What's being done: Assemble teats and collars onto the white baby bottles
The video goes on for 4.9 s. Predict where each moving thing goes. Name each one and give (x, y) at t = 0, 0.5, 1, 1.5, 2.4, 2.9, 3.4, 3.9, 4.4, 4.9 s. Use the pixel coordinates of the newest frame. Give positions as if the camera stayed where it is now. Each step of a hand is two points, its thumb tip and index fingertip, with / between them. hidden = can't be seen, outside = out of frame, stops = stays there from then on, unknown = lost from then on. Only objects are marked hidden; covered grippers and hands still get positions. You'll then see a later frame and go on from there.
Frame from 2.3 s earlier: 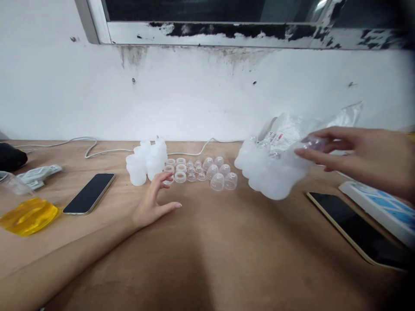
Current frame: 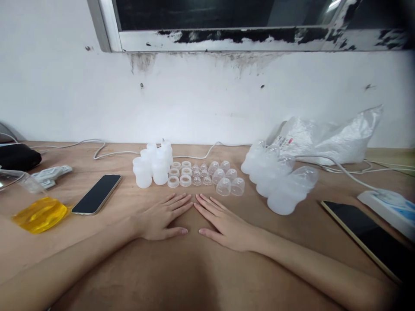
translucent screw collar: (185, 181) (185, 181) (185, 181) (185, 181) (188, 195) (187, 190) (190, 196) (193, 196) (194, 194) (190, 192)
clear silicone teat: (207, 181) (207, 181) (207, 181) (207, 181) (201, 201) (201, 188) (194, 196) (193, 195) (194, 194) (191, 192)
left hand: (186, 234)/(197, 203) (186, 234)/(196, 203) (186, 234)/(196, 203) (187, 191)/(191, 182) (189, 200)/(190, 186) (189, 198)/(187, 184) (193, 205)/(193, 190) (193, 205)/(194, 192) (194, 192)/(193, 192) (192, 190)/(189, 190)

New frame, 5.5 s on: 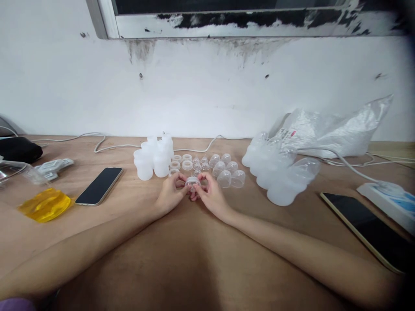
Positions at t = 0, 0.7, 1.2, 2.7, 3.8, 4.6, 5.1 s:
white baby bottle body: (161, 161) (161, 161) (161, 161) (161, 161) (167, 160) (182, 179) (185, 187)
translucent screw collar: (192, 182) (189, 179) (189, 180) (189, 180) (203, 184) (205, 181) (201, 182)
clear silicone teat: (193, 182) (190, 179) (189, 180) (190, 179) (208, 181) stops
left hand: (192, 185)/(187, 183) (189, 177)/(185, 179) (191, 178)/(185, 179) (184, 181)/(186, 178) (174, 163)/(164, 150) (186, 190)/(181, 168) (190, 197)/(191, 177)
right hand: (192, 184)/(198, 181) (191, 175)/(193, 176) (190, 178)/(194, 176) (190, 180)/(192, 175) (205, 187)/(204, 176) (207, 184)/(206, 174) (204, 188)/(204, 173)

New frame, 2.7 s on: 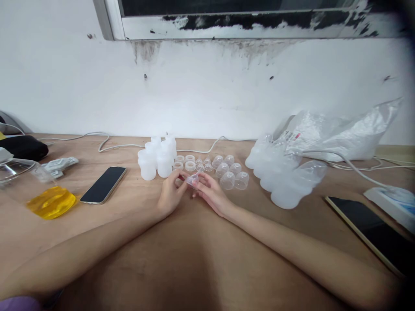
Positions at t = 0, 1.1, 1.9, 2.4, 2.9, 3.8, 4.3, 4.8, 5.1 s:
white baby bottle body: (164, 162) (172, 160) (185, 180) (189, 188) (190, 192) (189, 189) (190, 190) (191, 194) (188, 189)
translucent screw collar: (193, 181) (206, 185) (209, 182) (206, 183) (205, 187) (204, 183) (205, 186) (206, 190) (204, 185)
clear silicone teat: (194, 180) (212, 183) (215, 181) (213, 182) (213, 185) (211, 181) (213, 185) (214, 189) (211, 182)
left hand: (188, 182)/(190, 178) (178, 164)/(169, 150) (190, 191)/(185, 169) (194, 198)/(195, 178) (192, 201)/(196, 180) (193, 198)/(193, 177) (193, 200)/(195, 179) (194, 204)/(198, 183) (193, 201)/(195, 178)
right hand: (194, 181)/(196, 176) (209, 189)/(207, 177) (211, 186)/(210, 175) (208, 190)/(208, 175) (205, 193)/(206, 180) (207, 192)/(205, 177) (208, 188)/(208, 189) (205, 195)/(212, 192) (210, 202)/(202, 175)

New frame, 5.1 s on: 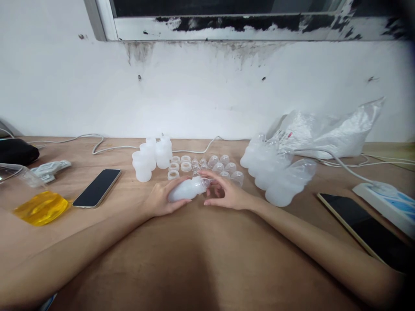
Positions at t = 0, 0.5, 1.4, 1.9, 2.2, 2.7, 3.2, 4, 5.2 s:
white baby bottle body: (184, 190) (186, 195) (185, 187) (185, 187) (185, 184) (187, 188) (185, 183) (179, 186) (178, 182)
translucent screw collar: (199, 185) (202, 192) (204, 185) (206, 183) (207, 180) (209, 185) (205, 177) (196, 179) (195, 174)
clear silicone teat: (206, 182) (209, 191) (211, 185) (215, 182) (215, 179) (218, 185) (214, 176) (204, 175) (203, 168)
clear dome cap: (237, 179) (237, 179) (237, 179) (237, 179) (237, 179) (237, 179) (237, 179) (234, 185) (219, 164)
left hand: (189, 202)/(190, 179) (190, 207)/(193, 184) (189, 201)/(192, 177) (187, 195)/(187, 182) (188, 196)/(187, 176) (187, 195)/(186, 178) (185, 191)/(183, 176) (178, 195)/(176, 181) (177, 190)/(175, 179)
right hand: (205, 203)/(197, 175) (201, 203)/(206, 195) (203, 196)/(202, 181) (204, 189)/(205, 182) (206, 183)/(205, 180) (206, 192)/(209, 187) (204, 185)/(205, 173) (224, 188)/(221, 176) (222, 169)/(222, 160)

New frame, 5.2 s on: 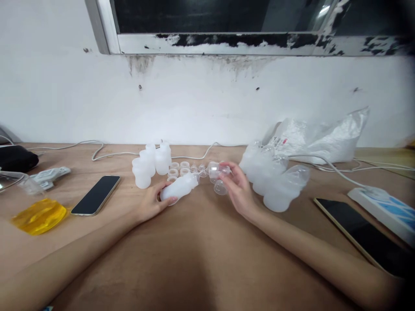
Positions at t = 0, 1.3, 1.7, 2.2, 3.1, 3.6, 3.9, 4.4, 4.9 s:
white baby bottle body: (177, 188) (176, 194) (174, 194) (177, 200) (237, 140) (242, 161) (239, 165) stops
translucent screw collar: (193, 180) (195, 190) (194, 191) (198, 198) (255, 138) hidden hidden hidden hidden
clear silicone teat: (201, 175) (203, 188) (203, 190) (206, 198) (264, 137) hidden hidden hidden hidden
clear dome cap: (217, 170) (206, 188) (205, 190) (208, 198) (264, 137) (249, 145) (245, 149) (245, 149) hidden
left hand: (176, 196)/(174, 185) (176, 201)/(175, 192) (174, 202)/(176, 192) (177, 207)/(177, 198) (179, 207)/(181, 185) (179, 205)/(182, 187) stops
right hand: (220, 175)/(219, 166) (208, 194)/(202, 182) (208, 199)/(200, 184) (206, 206)/(200, 190) (249, 145)/(256, 133) (241, 148)/(252, 148) (238, 150)/(248, 153) (239, 148)/(251, 147) (238, 144)/(251, 134)

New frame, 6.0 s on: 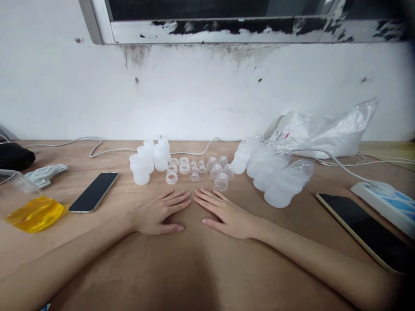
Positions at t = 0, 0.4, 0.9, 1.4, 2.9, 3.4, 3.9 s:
translucent screw collar: (172, 178) (172, 178) (172, 178) (171, 177) (190, 184) stops
clear silicone teat: (195, 176) (195, 176) (195, 176) (194, 176) (193, 184) stops
right hand: (205, 223)/(193, 198) (205, 223)/(193, 198) (203, 220)/(193, 197) (192, 181)/(195, 175) (198, 186)/(188, 180) (199, 187)/(186, 184) (194, 185)/(192, 174)

